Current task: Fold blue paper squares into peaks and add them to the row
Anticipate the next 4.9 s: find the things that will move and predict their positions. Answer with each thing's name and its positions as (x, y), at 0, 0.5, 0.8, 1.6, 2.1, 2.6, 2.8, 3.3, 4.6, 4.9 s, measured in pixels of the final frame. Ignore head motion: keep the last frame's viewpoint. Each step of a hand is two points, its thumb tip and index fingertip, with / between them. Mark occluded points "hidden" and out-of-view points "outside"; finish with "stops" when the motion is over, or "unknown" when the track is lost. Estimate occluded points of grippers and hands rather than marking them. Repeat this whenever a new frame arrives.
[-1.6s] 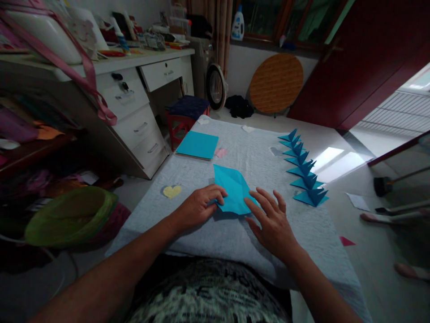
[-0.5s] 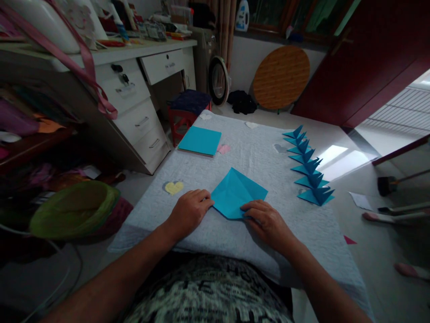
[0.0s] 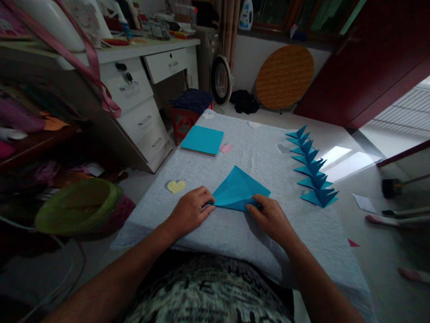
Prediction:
left hand: (213, 206)/(215, 206) (216, 201)/(214, 205) (216, 201)/(213, 203) (234, 238)/(241, 214) (235, 237)/(241, 212) (233, 238)/(240, 212) (233, 238)/(240, 212) (235, 236)/(241, 211) (218, 207)/(220, 200) (214, 203)/(212, 202)
right hand: (248, 205)/(252, 212) (248, 203)/(253, 211) (250, 200)/(254, 209) (251, 200)/(254, 208) (252, 200)/(254, 208) (253, 200)/(255, 207) (253, 200)/(255, 207) (254, 199)/(255, 205) (240, 213)/(229, 208) (234, 213)/(227, 205)

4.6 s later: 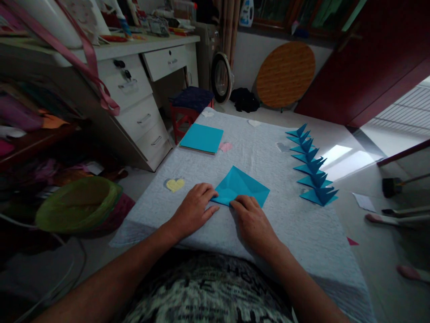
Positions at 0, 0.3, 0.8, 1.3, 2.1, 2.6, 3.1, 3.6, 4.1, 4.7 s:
left hand: (217, 206)/(219, 198) (213, 202)/(211, 200) (212, 198)/(210, 199) (212, 199)/(210, 199) (207, 210)/(215, 201) (213, 216)/(215, 205) (218, 222)/(221, 206) (209, 220)/(213, 205) (225, 214)/(235, 192) (217, 202)/(227, 206)
right hand: (239, 211)/(228, 206) (233, 212)/(227, 204) (217, 232)/(220, 205) (210, 241)/(216, 205) (208, 233)/(214, 202) (223, 233)/(226, 205) (235, 234)/(237, 208) (261, 231)/(260, 214) (254, 211)/(252, 211) (270, 211)/(263, 197)

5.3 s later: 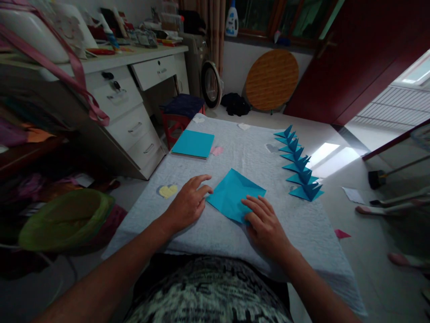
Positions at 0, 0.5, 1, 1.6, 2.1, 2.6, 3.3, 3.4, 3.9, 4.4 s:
left hand: (202, 197)/(213, 195) (213, 209)/(218, 207) (214, 206)/(214, 206) (213, 200)/(210, 200) (225, 228)/(231, 212) (224, 237)/(229, 213) unknown
right hand: (252, 220)/(244, 222) (246, 224)/(241, 224) (240, 210)/(239, 214) (243, 203)/(244, 206) (243, 202)/(243, 206) (246, 202)/(246, 206) (248, 201)/(247, 205) (248, 201)/(247, 205) (249, 202)/(250, 196) (249, 202)/(251, 196)

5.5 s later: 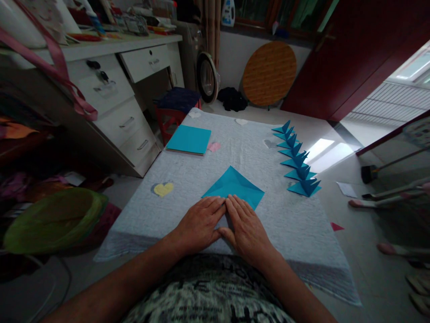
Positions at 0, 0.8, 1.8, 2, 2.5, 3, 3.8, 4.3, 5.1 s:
left hand: (227, 232)/(229, 206) (228, 232)/(229, 206) (213, 222)/(210, 201) (212, 222)/(209, 201) (211, 220)/(208, 201) (202, 216)/(199, 197) (206, 216)/(207, 201) (205, 215)/(205, 202) (209, 209)/(211, 190)
right hand: (218, 229)/(224, 200) (218, 232)/(226, 203) (220, 231)/(223, 205) (219, 230)/(223, 205) (219, 230)/(223, 205) (220, 229)/(223, 205) (217, 226)/(218, 204) (240, 233)/(239, 212) (249, 211)/(251, 201)

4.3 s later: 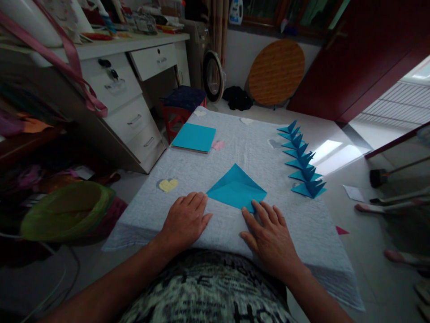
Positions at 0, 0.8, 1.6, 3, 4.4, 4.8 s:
partly folded blue paper sheet: (237, 188) (243, 187) (246, 187) (239, 188) stops
left hand: (208, 212)/(208, 199) (212, 206)/(215, 187) (230, 206)/(241, 208) (214, 201)/(218, 198) (231, 231)/(238, 214) (232, 234)/(237, 208)
right hand: (243, 231)/(242, 210) (252, 210)/(254, 200) (246, 212)/(242, 212) (243, 205)/(241, 208) (246, 201)/(249, 207) (248, 199)/(250, 205)

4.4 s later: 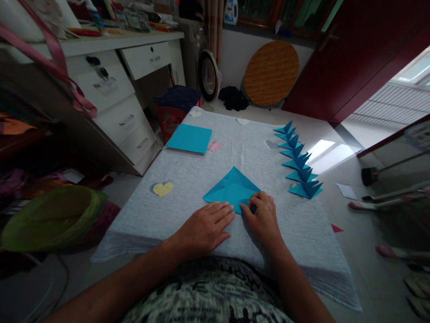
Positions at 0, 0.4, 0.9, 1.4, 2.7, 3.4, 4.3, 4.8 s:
left hand: (229, 235)/(235, 217) (230, 238)/(235, 211) (230, 237)/(234, 209) (230, 236)/(234, 209) (217, 212)/(222, 199) (205, 196)/(203, 196) stops
right hand: (244, 204)/(246, 209) (245, 201)/(247, 207) (249, 199)/(248, 205) (251, 201)/(250, 206) (232, 213)/(223, 209) (215, 220)/(211, 202) (210, 223)/(210, 200) (208, 226)/(210, 202)

